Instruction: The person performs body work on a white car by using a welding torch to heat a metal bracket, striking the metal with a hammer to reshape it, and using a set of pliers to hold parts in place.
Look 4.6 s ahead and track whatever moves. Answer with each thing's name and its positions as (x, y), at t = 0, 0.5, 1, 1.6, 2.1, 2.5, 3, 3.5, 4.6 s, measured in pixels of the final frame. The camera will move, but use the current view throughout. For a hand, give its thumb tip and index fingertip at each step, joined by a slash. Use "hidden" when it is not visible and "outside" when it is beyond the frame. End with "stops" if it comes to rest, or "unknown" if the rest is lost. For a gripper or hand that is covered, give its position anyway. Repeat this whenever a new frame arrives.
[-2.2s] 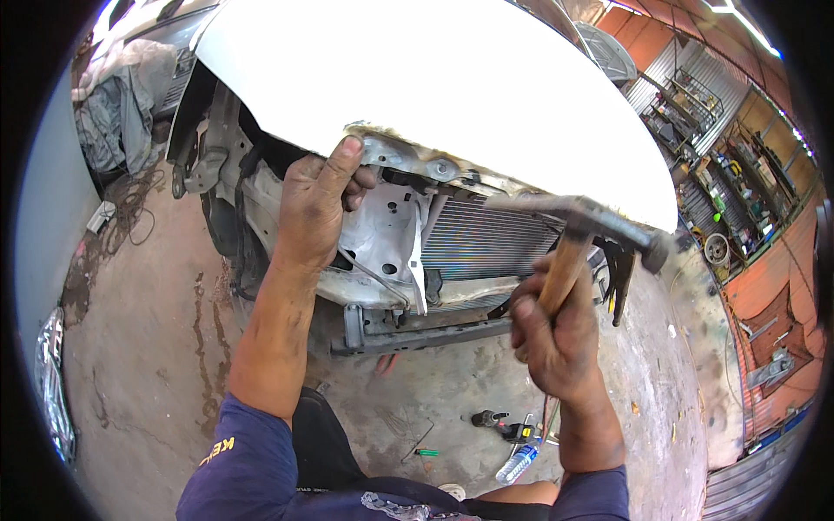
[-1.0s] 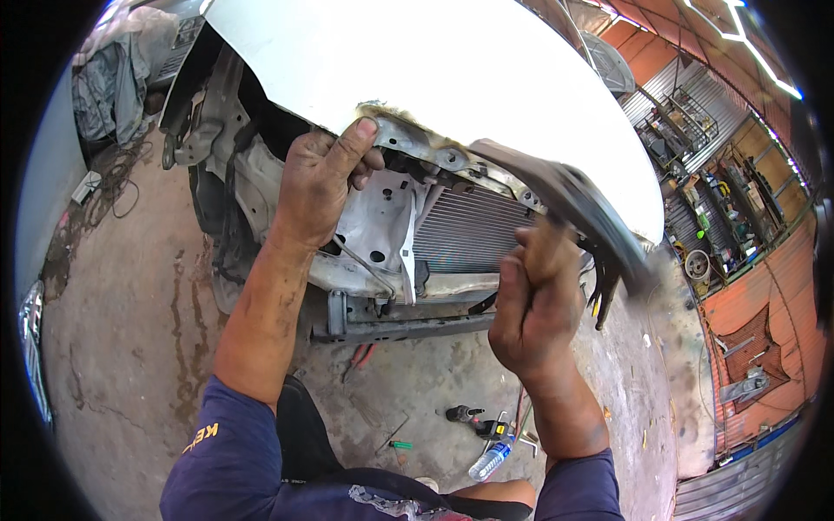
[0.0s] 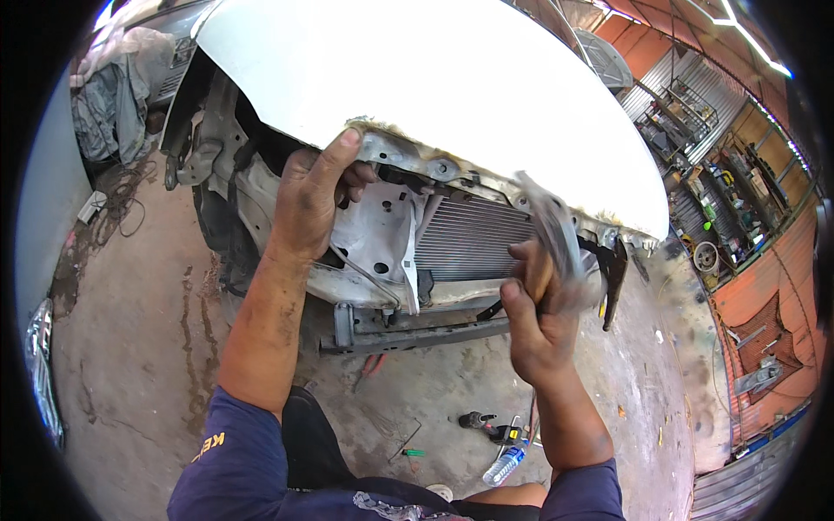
wooden-handled body hammer: (543, 264) (626, 214) (496, 180) (522, 210) (487, 210) (435, 329) (433, 248) (430, 303) (416, 443)
left hand: (349, 128)/(368, 164) (354, 130)/(371, 155) (357, 133)/(376, 162) (359, 136)/(374, 161) (349, 140)/(364, 158) (350, 132)/(371, 142) (358, 136)/(375, 139) (363, 138)/(373, 137) (345, 129)/(365, 147)
right hand: (498, 287)/(510, 257) (539, 267)/(570, 202) (504, 241)/(514, 181) (514, 241)/(521, 190) (509, 250)/(516, 207) (486, 348)/(489, 334) (495, 291)/(491, 279) (493, 304)/(478, 285) (431, 448)/(430, 444)

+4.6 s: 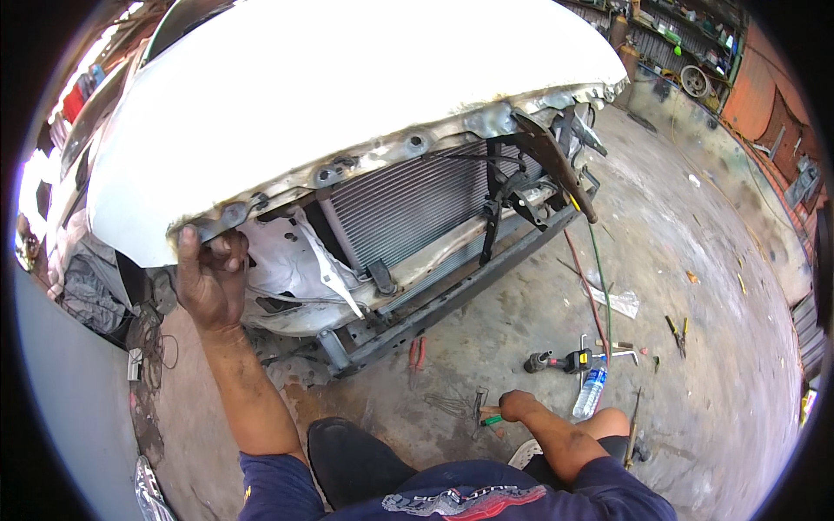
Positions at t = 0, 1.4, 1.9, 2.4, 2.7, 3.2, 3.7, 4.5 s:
rusty locking pliers: (554, 162) (545, 197) (455, 319) (304, 322) (269, 296) (255, 288) (259, 288) (245, 287)
left hand: (185, 231)/(209, 229) (181, 232)/(204, 232) (180, 232)/(204, 237) (192, 229)/(217, 243) (195, 232)/(217, 236) (195, 244)/(221, 252) (177, 240)/(217, 246) (177, 241)/(210, 262)
right hand: (504, 411)/(504, 406) (552, 245)/(549, 241) (510, 374)/(471, 305) (364, 382)/(324, 297) (321, 362)/(291, 270) (311, 358)/(289, 277) (315, 346)/(297, 271) (306, 339)/(281, 266)

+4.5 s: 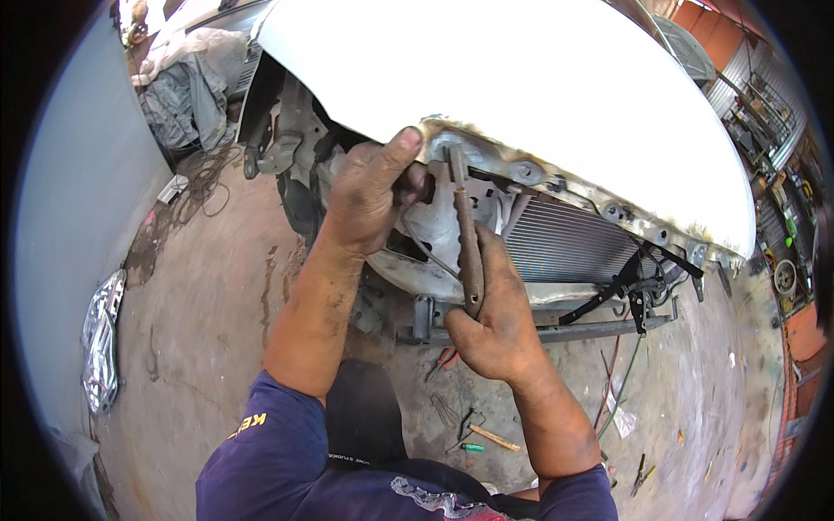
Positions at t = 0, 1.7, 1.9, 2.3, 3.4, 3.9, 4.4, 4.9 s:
rusty locking pliers: (465, 232) (454, 229) (471, 240) (465, 241) (446, 234) (449, 234) (452, 225) (448, 220)
left hand: (408, 127)/(421, 174) (399, 135)/(418, 150) (396, 135)/(416, 144) (389, 134)/(415, 145) (381, 127)/(413, 137) (411, 123)/(431, 162) (416, 125)/(430, 168) (392, 128)/(427, 145)
right hand: (458, 308)/(475, 227) (454, 302)/(474, 222) (461, 318)/(483, 235) (448, 316)/(483, 239) (416, 310)/(472, 246) (426, 303)/(480, 236) (440, 285)/(480, 234) (440, 274)/(471, 236)

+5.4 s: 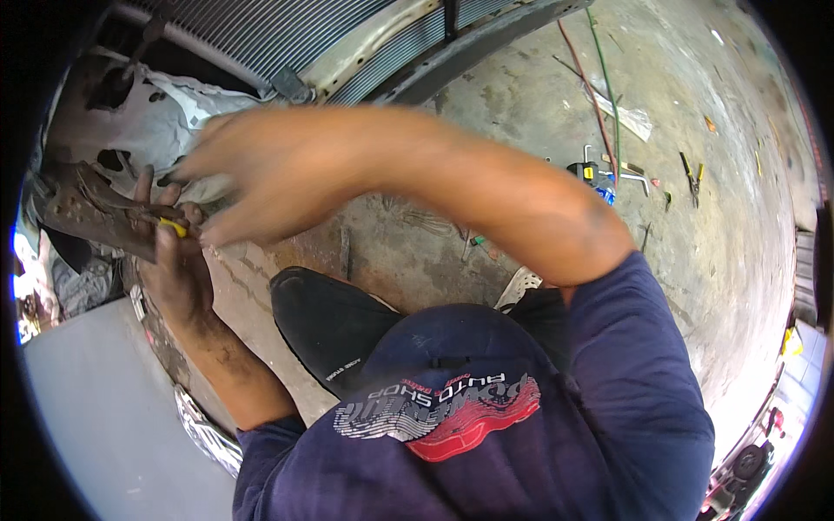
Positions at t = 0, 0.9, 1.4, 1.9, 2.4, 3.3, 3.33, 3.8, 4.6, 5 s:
wooden-handled body hammer: hidden (454, 203) (69, 137) hidden hidden (247, 199) (219, 186) (92, 171) hidden hidden
rusty locking pliers: (107, 215) (116, 201) (98, 200) (114, 179) (109, 187) (109, 181) (109, 181) (107, 183) stops
left hand: (155, 233)/(148, 189) (168, 202)/(175, 191) (140, 222)/(155, 174) (156, 204)/(172, 164) (150, 207)/(164, 165) (150, 203)/(162, 163) (150, 203)/(162, 163) (143, 204)/(157, 161) stops
right hand: (221, 238)/(213, 186) (484, 199)/(475, 193) (303, 70)/(119, 100) (225, 71)/(71, 119) (222, 71)/(80, 94) (355, 70)/(278, 95) (349, 66)/(270, 92) (232, 67)/(170, 69) unknown

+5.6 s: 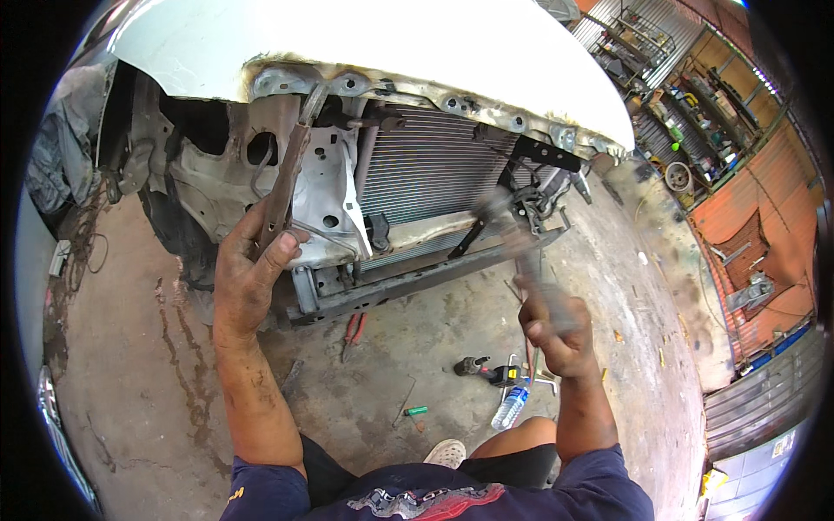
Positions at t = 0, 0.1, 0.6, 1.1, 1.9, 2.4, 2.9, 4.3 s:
wooden-handled body hammer: (528, 267) (480, 320) (496, 384) (482, 402) (459, 428) stops
rusty locking pliers: (289, 169) (282, 169) (262, 176) stops
brass welding torch: hidden hidden hidden (543, 458) (550, 430) (617, 361) (499, 376) (432, 405)
green lighter: (416, 410) (416, 410) (416, 410) (416, 410) (416, 410) (407, 409) (443, 347) hidden
left hand: (292, 233)/(283, 199) (284, 234)/(266, 193) (286, 333)/(275, 287) (239, 414)/(232, 411) (360, 426)/(354, 417) (402, 424)/(404, 423) (447, 344)/(444, 340) (363, 403)/(360, 415)
right hand: (524, 325)/(520, 284) (503, 349)/(496, 325) (502, 404)/(502, 396) (486, 440)/(483, 435) (550, 446)/(545, 449) (605, 386)/(600, 378) (481, 438)/(488, 421) (469, 460)/(466, 445)

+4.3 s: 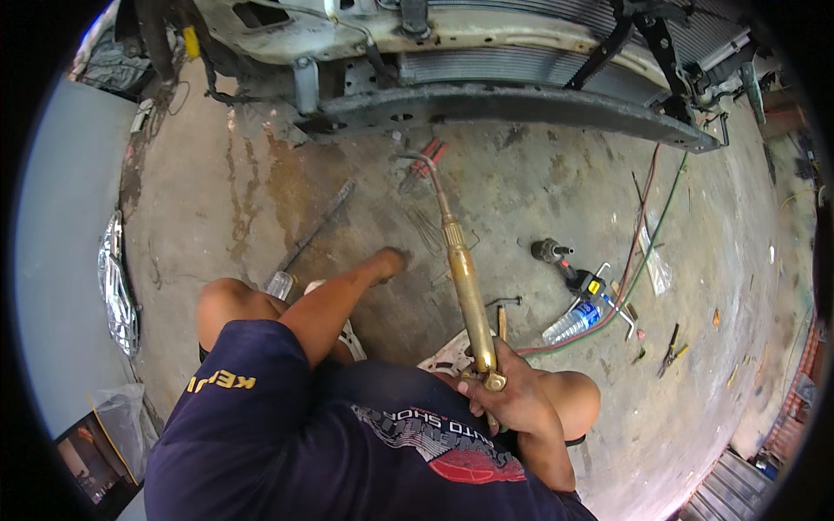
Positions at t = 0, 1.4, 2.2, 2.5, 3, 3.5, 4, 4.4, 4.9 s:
brass welding torch: (465, 280) (555, 275) (409, 254) (616, 116) (494, 35) (526, 29) (503, 30) (460, 23) (458, 2)
bundle of filler wire: (425, 232) (417, 223) (457, 240) (357, 195) hidden (180, 161) (124, 149) hidden hidden
left hand: (412, 246)/(406, 259) (428, 252)/(436, 244) (459, 259)/(457, 241) (380, 203)/(374, 163) unknown
right hand: (461, 378)/(474, 355) (532, 314)/(540, 318) (455, 390)/(464, 380) (506, 445)/(551, 441) (454, 362)/(497, 370) (477, 431)/(538, 423) (462, 360)/(504, 366) (421, 303)/(449, 313) (407, 286)/(419, 296)

